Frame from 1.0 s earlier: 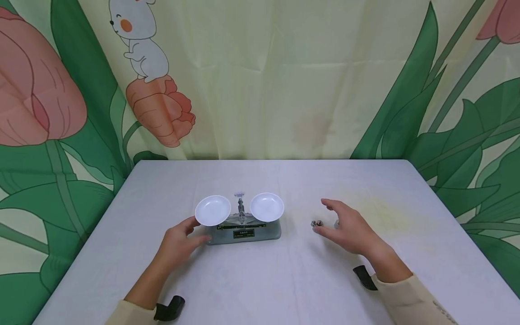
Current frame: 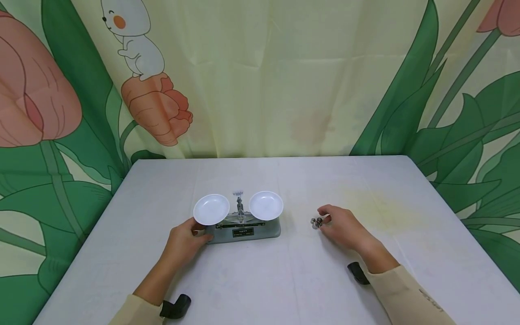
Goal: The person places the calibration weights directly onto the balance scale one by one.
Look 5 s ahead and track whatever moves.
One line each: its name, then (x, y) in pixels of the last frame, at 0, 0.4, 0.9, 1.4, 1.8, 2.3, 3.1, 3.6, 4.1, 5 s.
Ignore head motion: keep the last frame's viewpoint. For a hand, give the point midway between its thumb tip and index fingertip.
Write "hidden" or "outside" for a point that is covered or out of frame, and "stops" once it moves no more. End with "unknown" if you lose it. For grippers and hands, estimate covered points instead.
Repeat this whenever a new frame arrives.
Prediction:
silver calibration weight: (319, 220) (319, 220) (319, 220) (319, 219) (319, 219) (321, 213) (309, 201) (286, 196) (271, 193) (264, 196)
right hand: (324, 221) (325, 220) (322, 221) (324, 219) (322, 219) (323, 213) (312, 203) (290, 197) (272, 197) (265, 198)

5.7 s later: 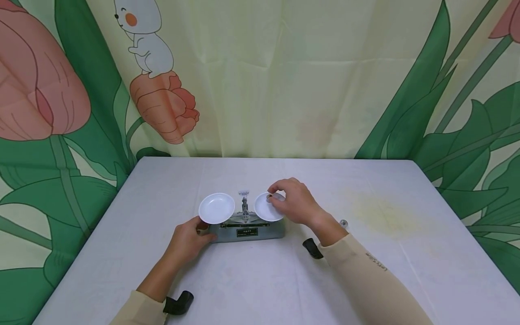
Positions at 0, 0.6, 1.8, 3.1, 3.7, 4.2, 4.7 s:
tiny silver calibration weight: (325, 229) (325, 229) (325, 229) (324, 227) (326, 217) (311, 209) (291, 201)
right hand: (272, 197) (290, 194) (324, 219) (328, 231) (329, 218) (315, 212) (296, 203)

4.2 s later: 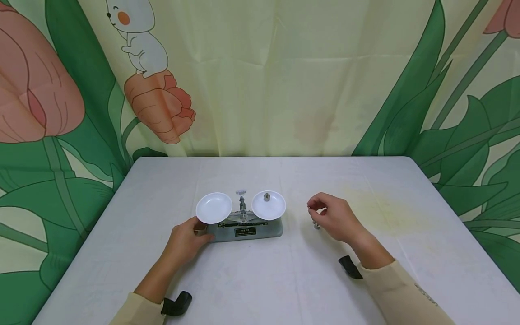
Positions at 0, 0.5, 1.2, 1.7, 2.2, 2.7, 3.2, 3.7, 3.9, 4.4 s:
tiny silver calibration weight: (309, 208) (288, 199) (276, 197) stops
right hand: (312, 210) (293, 201) (280, 200) (277, 200) (276, 199) (276, 197) (294, 194) (315, 205) (319, 212) (322, 224)

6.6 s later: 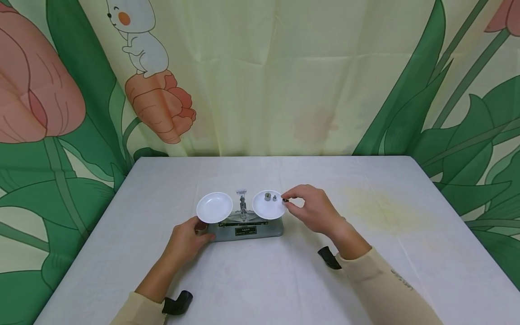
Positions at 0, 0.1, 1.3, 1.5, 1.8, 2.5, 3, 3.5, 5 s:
small silver calibration weight: (315, 220) (315, 220) (315, 220) (315, 220) (315, 220) (315, 220) (315, 220) (313, 220) (282, 200)
right hand: (287, 202) (285, 202) (280, 204) (279, 203) (280, 200) (313, 208) (317, 217) (316, 222) (283, 203)

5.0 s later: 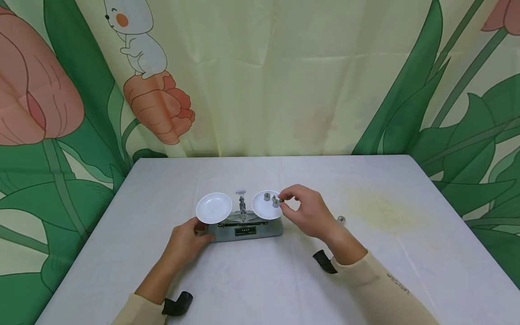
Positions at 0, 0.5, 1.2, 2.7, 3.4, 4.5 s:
small silver calibration weight: (281, 200) (270, 201) (267, 202) (272, 202) stops
right hand: (283, 202) (272, 204) (269, 204) (277, 197) (335, 203) (345, 222)

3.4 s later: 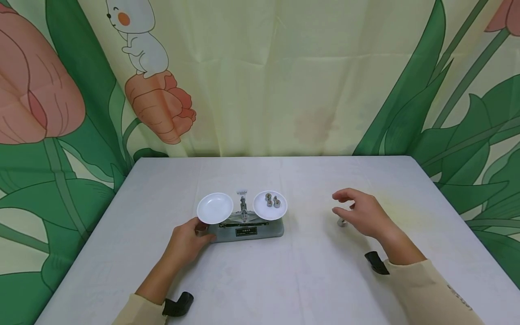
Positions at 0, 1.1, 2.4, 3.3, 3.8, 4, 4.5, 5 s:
metal balance scale with two white pans: (244, 218) (244, 218) (256, 217) (255, 218) (254, 223) stops
large silver calibration weight: (342, 222) (342, 220) (341, 213) (290, 189) (255, 195) (245, 197) (232, 197) (228, 199)
left hand: (213, 232) (214, 232) (227, 228) stops
right hand: (336, 204) (346, 222) (343, 215) (291, 192) (257, 199) (247, 199) (233, 200) (230, 200)

